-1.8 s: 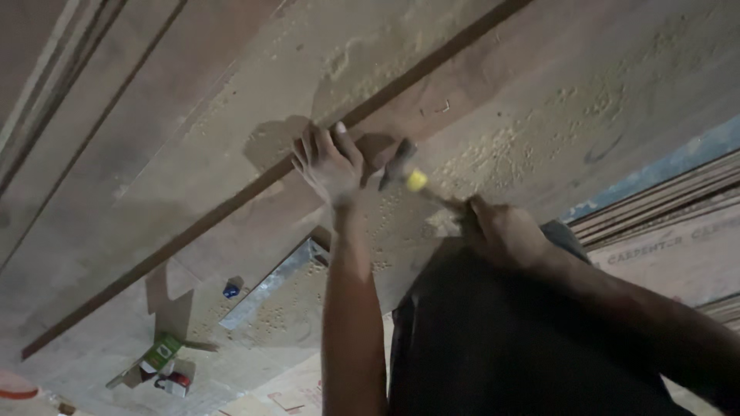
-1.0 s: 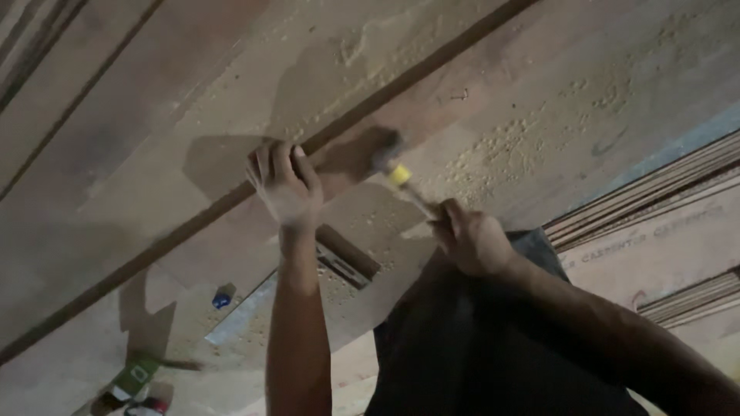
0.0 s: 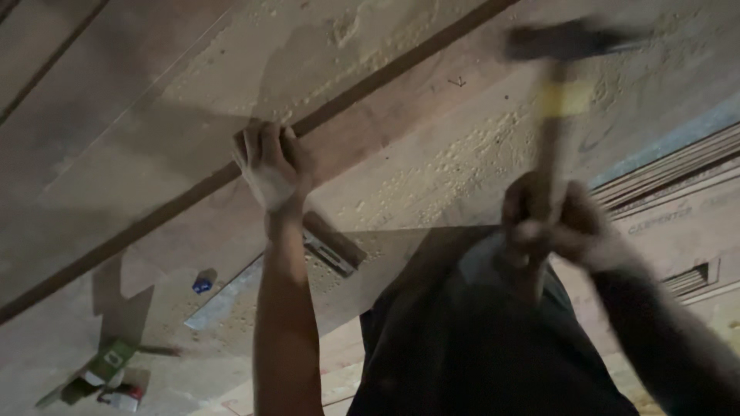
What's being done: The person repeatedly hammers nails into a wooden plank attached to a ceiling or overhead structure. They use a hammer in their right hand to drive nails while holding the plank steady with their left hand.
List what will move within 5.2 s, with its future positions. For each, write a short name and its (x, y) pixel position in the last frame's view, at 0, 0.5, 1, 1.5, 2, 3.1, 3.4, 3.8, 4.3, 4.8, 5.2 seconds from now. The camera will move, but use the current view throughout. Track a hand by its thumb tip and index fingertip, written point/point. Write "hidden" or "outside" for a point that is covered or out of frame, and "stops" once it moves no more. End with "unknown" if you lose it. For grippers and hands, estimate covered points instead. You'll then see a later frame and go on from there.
hammer with yellow band: (555, 121) (610, 76) (507, 115) (629, 106) (528, 127) (522, 106) (603, 106) outside (592, 91) (610, 125) (614, 158)
left hand: (287, 132)/(282, 129) (276, 135)/(274, 129) (273, 145)/(268, 139) (271, 147)/(265, 140) (275, 140)/(269, 132) (286, 122)/(274, 111) (283, 115)/(270, 106) (276, 111)/(267, 105) (271, 77)/(255, 68) (260, 243)/(233, 252) (158, 299)/(154, 299)
right hand: (520, 230)/(510, 205) (575, 146)/(563, 170) (548, 163)/(526, 163) (578, 181)/(577, 184) (540, 167)/(552, 163) (563, 139)/(574, 135) (598, 155)/(612, 154) (604, 140)/(615, 143) (580, 142)/(592, 152) (578, 108)/(589, 120) (588, 122)/(594, 135)

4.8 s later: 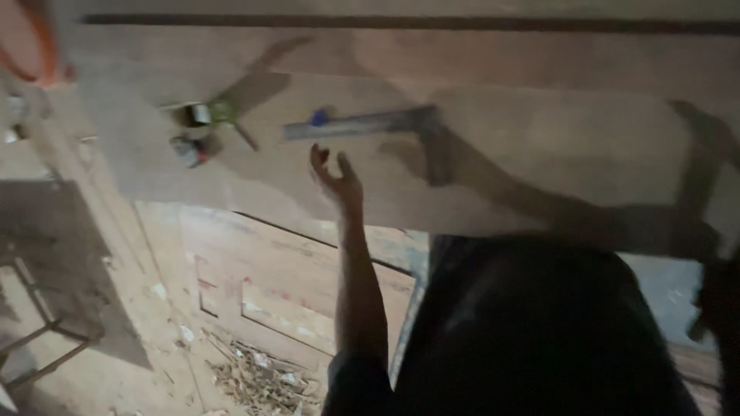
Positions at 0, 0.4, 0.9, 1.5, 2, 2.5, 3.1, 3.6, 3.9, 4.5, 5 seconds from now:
hammer with yellow band: (711, 295) (689, 327) (695, 278) (670, 286) (648, 280) (715, 152) (581, 186) (605, 200) (603, 179) (662, 137) (694, 225)
small green cardboard box: (212, 112) (212, 112) (203, 122) (195, 124) (201, 122) stops
left hand: (340, 150)/(316, 140) (234, 132)/(230, 130) (215, 118)/(195, 111) (204, 129)/(181, 113) (167, 133)/(159, 132) (394, 249)/(398, 246) (449, 165)/(450, 158) (551, 103)/(551, 97) (560, 108)/(560, 100) (518, 79)/(517, 48) (537, 72)/(534, 49)
right hand: (691, 258)/(692, 277) (688, 278)/(687, 293) (639, 308)/(632, 322) (615, 310)/(610, 329) (598, 303)/(598, 321) (638, 216)/(639, 215) (572, 249)/(586, 255) (590, 264)/(599, 280) (585, 235)/(595, 241) (630, 212)/(638, 213) (648, 240)/(664, 221)

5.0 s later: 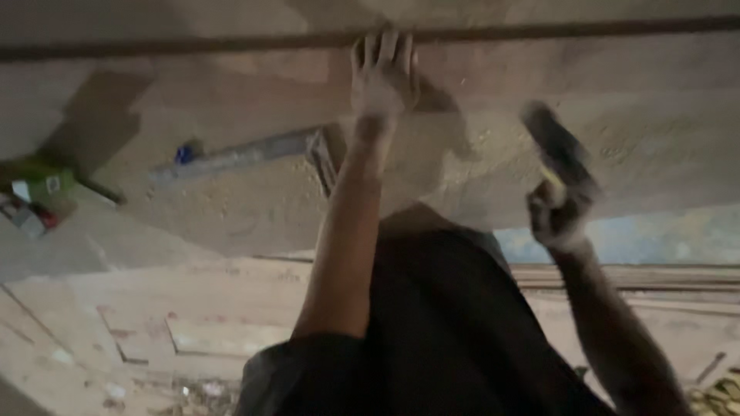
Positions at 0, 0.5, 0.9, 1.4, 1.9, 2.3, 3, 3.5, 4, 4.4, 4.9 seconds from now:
hammer with yellow band: (555, 171) (626, 245) (559, 192) (534, 173) (469, 182) (461, 149) (528, 192) (725, 193) (553, 105) (617, 186) (565, 107)
left hand: (412, 54)/(405, 32) (425, 48)/(418, 27) (393, 116)/(377, 36) (397, 120)/(367, 54) (381, 125)/(358, 45) (378, 114)/(346, 48) (375, 108)/(350, 41) (370, 100)/(350, 33) (372, 98)/(351, 27) (375, 93)/(344, 23) (408, 89)/(373, 11)
right hand: (526, 190)/(535, 172) (588, 224)/(591, 213) (535, 214)/(541, 221) (518, 212)/(523, 214) (508, 213)/(525, 203) (522, 178)/(538, 170) (525, 233)/(534, 214) (585, 201)/(588, 194) (548, 167)/(558, 174) (556, 193)/(570, 173) (549, 151)/(557, 169)

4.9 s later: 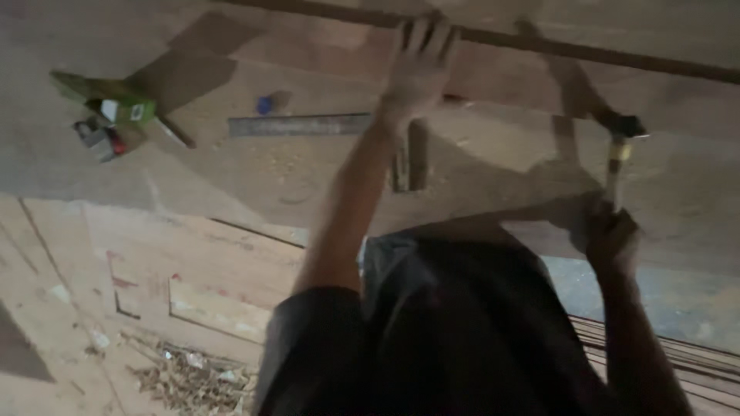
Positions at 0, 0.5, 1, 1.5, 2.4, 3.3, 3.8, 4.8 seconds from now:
hammer with yellow band: (619, 159) (645, 177) (649, 214) (609, 208) (519, 236) (570, 177) outside outside
left hand: (468, 108)/(453, 25) (291, 86)/(230, 54) unknown
right hand: (593, 199)/(596, 219) (617, 207)/(620, 226) (619, 247)/(622, 263) (586, 247)/(591, 257) (506, 279)/(511, 288) (543, 230)/(544, 244) (609, 249)/(603, 243) (603, 232)/(592, 230)

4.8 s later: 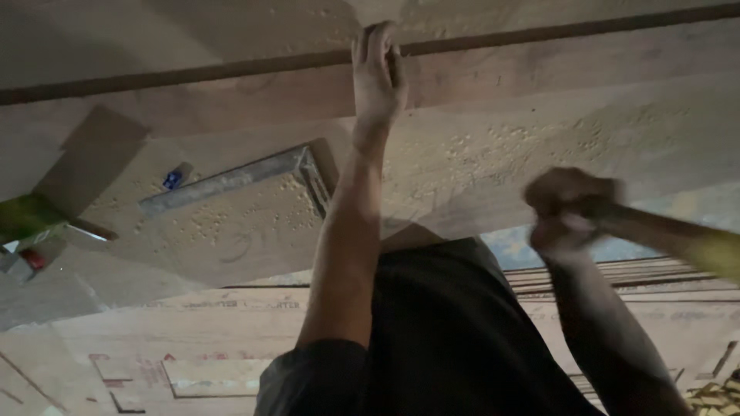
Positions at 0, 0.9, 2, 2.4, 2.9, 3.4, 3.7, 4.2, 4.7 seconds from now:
hammer with yellow band: (682, 239) (564, 151) (570, 168) (572, 175) (517, 188) (492, 204) (484, 204) (467, 192) (447, 180)
small green cardboard box: (25, 220) (25, 220) (11, 225) outside outside stops
left hand: (392, 47)/(393, 21) (242, 128)/(222, 116) (107, 205)/(72, 193) (31, 234)/(10, 231) (77, 215)/(80, 212) (341, 92)/(340, 90) (360, 87)/(361, 83) (386, 96)/(390, 82) (387, 109)/(384, 87)
right hand: (538, 186)/(531, 186) (547, 193)/(542, 209) (559, 209)/(547, 231) (550, 214)/(537, 235) (491, 230)/(488, 244) (472, 247)/(479, 261) (466, 249)/(471, 265) (456, 242)/(460, 251) (437, 218)/(445, 225)

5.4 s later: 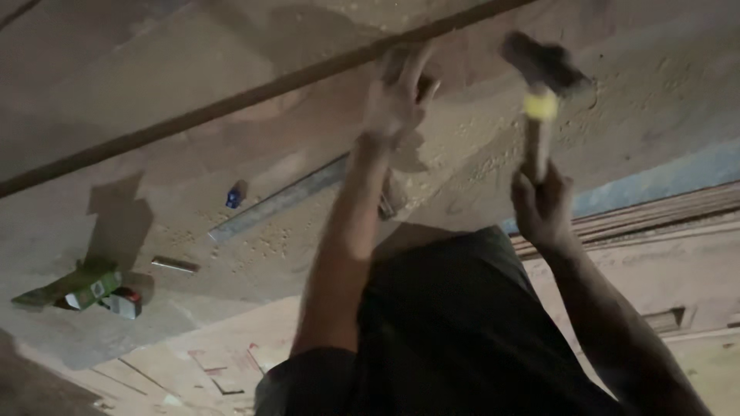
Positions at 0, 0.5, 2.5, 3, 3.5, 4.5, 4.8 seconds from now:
hammer with yellow band: (539, 113) (532, 113) (518, 80) (542, 71) (617, 43) (693, 227) (657, 57)
left hand: (428, 83)/(418, 49) (343, 121)/(319, 63) unknown
right hand: (516, 175)/(519, 178) (522, 176)/(523, 179) (547, 142)/(562, 140) (556, 145)/(564, 161) (590, 150)/(592, 158) (566, 162)/(568, 161) (589, 144)/(594, 158)

